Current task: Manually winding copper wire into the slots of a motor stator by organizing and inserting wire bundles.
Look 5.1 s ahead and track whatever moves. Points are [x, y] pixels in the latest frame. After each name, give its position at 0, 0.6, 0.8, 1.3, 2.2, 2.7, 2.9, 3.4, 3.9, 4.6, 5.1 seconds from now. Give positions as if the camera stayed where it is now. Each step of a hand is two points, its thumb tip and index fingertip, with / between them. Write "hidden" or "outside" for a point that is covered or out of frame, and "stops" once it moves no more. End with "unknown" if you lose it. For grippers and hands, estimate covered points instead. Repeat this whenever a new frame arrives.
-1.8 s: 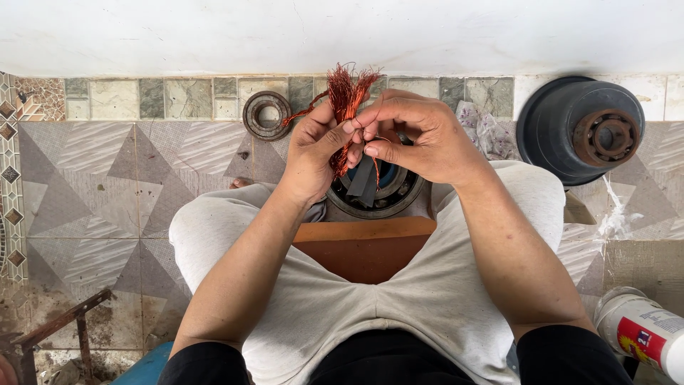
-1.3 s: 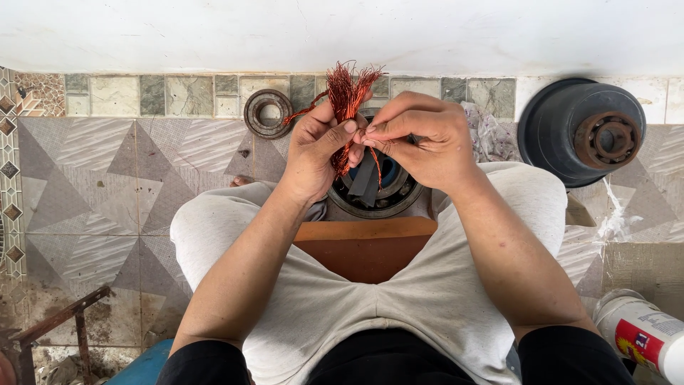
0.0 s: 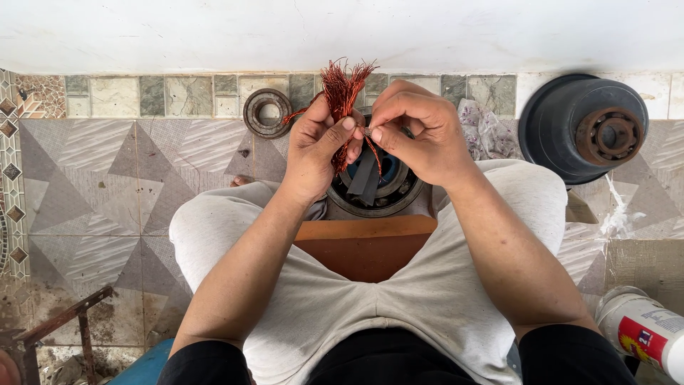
copper wire bundle: [342, 109] [354, 117] [354, 117] [346, 114] [344, 113] [339, 112] [336, 112] [341, 114] [325, 108] [352, 118] [339, 116]
left hand: [352, 121]/[358, 95] [365, 131]/[372, 116] [365, 131]/[370, 121] [359, 127]/[364, 119] [358, 124]/[360, 116] [354, 122]/[361, 100] [352, 122]/[357, 99] [354, 122]/[357, 98] [341, 113]/[343, 90] [366, 132]/[369, 117] [355, 121]/[361, 102]
right hand: [367, 127]/[369, 125] [371, 113]/[374, 107] [359, 114]/[364, 110] [369, 110]/[376, 107] [380, 101]/[388, 101] [377, 110]/[386, 110] [373, 121]/[373, 117] [360, 133]/[370, 105] [357, 144]/[347, 122] [385, 104]/[387, 102] [384, 109]/[396, 112]

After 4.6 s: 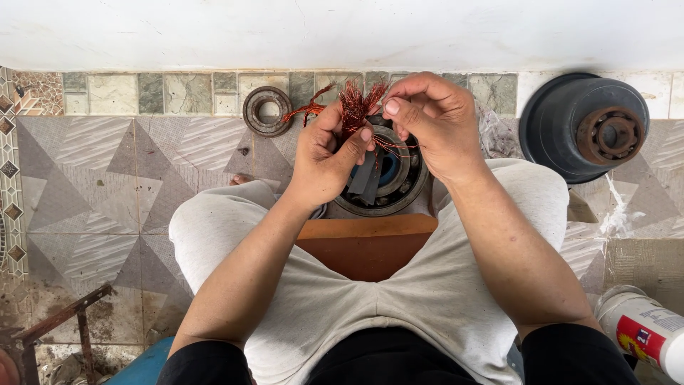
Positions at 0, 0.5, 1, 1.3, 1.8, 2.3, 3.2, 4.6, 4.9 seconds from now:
copper wire bundle: [354, 117] [340, 114] [353, 117] [337, 111] [349, 117] [355, 118] [354, 118] [340, 114] [351, 118]
left hand: [368, 130]/[371, 115] [357, 119]/[362, 100] [366, 127]/[371, 112] [354, 117]/[358, 104] [365, 126]/[371, 119] [369, 131]/[376, 121] [371, 132]/[376, 126] [359, 120]/[367, 106] [369, 129]/[377, 115]
right hand: [387, 102]/[389, 100] [386, 107]/[398, 111] [395, 96]/[398, 97] [393, 115]/[393, 114] [385, 102]/[389, 98] [390, 100]/[397, 105] [373, 111]/[381, 109] [377, 105]/[383, 97] [381, 98]/[385, 94]

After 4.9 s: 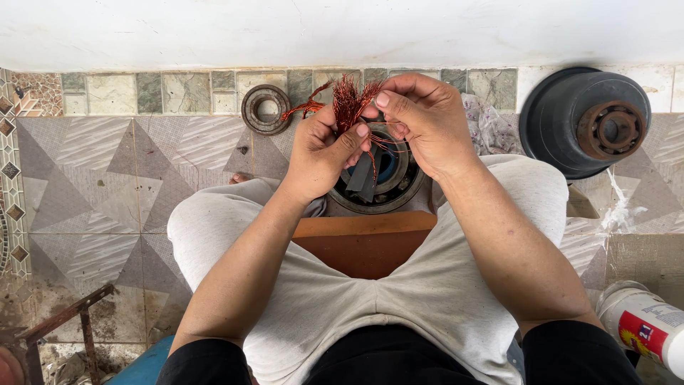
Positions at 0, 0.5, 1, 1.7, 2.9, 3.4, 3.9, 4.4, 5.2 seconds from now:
copper wire bundle: [347, 115] [329, 110] [333, 113] [343, 116] [341, 116] [348, 118] [336, 115] [324, 105] [330, 102]
left hand: [366, 126]/[373, 113] [347, 116]/[357, 103] [353, 121]/[363, 105] [362, 123]/[362, 126] [361, 125]/[361, 125] [367, 128]/[370, 126] [353, 123]/[355, 125] [339, 103]/[343, 91] [332, 108]/[334, 84]
right hand: [377, 95]/[381, 91] [367, 136]/[369, 132] [367, 105]/[367, 101] [357, 112]/[365, 110] [346, 112]/[350, 108] [360, 114]/[369, 112] [352, 127]/[358, 117] [384, 109]/[375, 87] [349, 122]/[350, 138]

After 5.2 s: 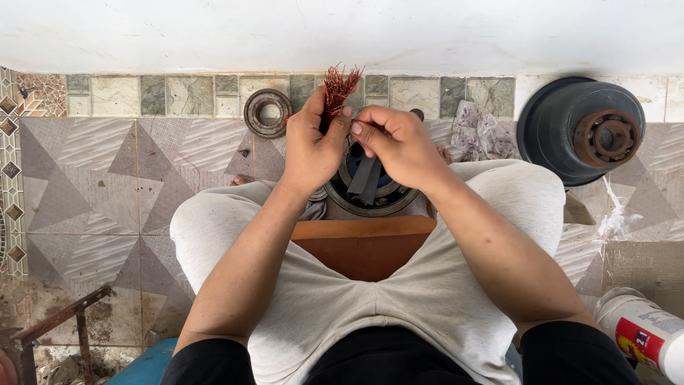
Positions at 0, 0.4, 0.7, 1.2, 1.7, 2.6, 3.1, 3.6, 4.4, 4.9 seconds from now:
copper wire bundle: [335, 105] [324, 102] [328, 104] [336, 108] [351, 116] [352, 115] [350, 117] [331, 111] stops
left hand: [336, 111]/[339, 87] [333, 104]/[343, 81] [337, 108]/[349, 92] [348, 115]/[356, 86] [355, 134]/[371, 90] [351, 120]/[363, 87] [359, 122]/[369, 96] [349, 114]/[353, 85] [344, 118]/[351, 86] [341, 117]/[349, 85]
right hand: [353, 124]/[354, 140] [341, 134]/[347, 117] [347, 121]/[347, 119] [361, 110]/[363, 131] [372, 111]/[372, 124] [370, 104]/[372, 123] [368, 117]/[373, 128] [385, 121]/[383, 91] [385, 127]/[387, 105] [365, 143]/[372, 87]

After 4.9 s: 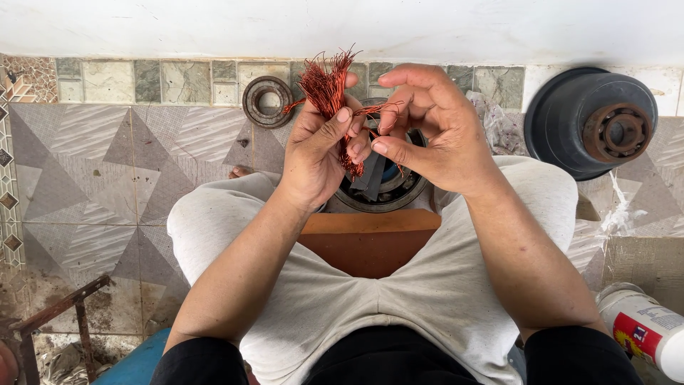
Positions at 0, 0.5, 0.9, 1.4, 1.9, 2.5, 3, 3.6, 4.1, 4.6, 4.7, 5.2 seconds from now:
copper wire bundle: [331, 107] [334, 108] [316, 107] [297, 104] [304, 105] [302, 104] [302, 104] [304, 107] stops
left hand: [347, 114]/[355, 78] [350, 117]/[359, 83] [338, 111]/[337, 80] [323, 104]/[309, 78] [329, 111]/[321, 78] [327, 109]/[320, 79] [327, 110]/[321, 78] [333, 110]/[323, 86] [334, 111]/[326, 86] [329, 110]/[316, 84] [332, 112]/[322, 88] [334, 115]/[323, 90]
right hand: [373, 144]/[383, 82] [380, 135]/[384, 89] [400, 110]/[412, 122] [359, 135]/[366, 141] [395, 115]/[391, 111] [397, 118]/[389, 111] [402, 112]/[391, 101] [402, 124]/[389, 107] [394, 125]/[383, 106] [386, 138]/[370, 132] [397, 133]/[385, 115] [394, 139]/[384, 120]

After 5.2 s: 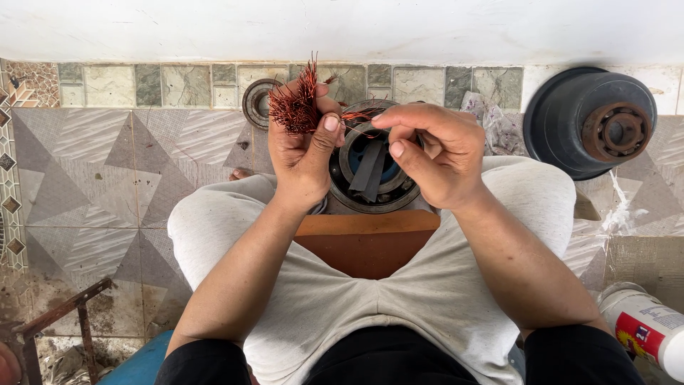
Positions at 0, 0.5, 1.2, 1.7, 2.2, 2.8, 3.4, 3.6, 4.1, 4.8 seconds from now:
copper wire bundle: [300, 113] [299, 111] [309, 113] [311, 110] [335, 106] [333, 103] [335, 101] [336, 104] [319, 87] [351, 102]
left hand: [332, 116]/[321, 92] [329, 117]/[317, 91] [338, 120]/[330, 95] [339, 116]/[331, 89] [356, 110]/[357, 89] [349, 108]/[352, 84] [353, 108]/[357, 78] [351, 111]/[356, 81] [337, 104]/[341, 83] [365, 109]/[376, 87]
right hand: [390, 139]/[380, 121] [402, 120]/[391, 96] [397, 122]/[389, 88] [393, 121]/[381, 106] [359, 130]/[366, 118] [361, 119]/[365, 110] [372, 110]/[369, 127] [370, 107]/[373, 132] [359, 112]/[360, 113] [399, 130]/[401, 133]

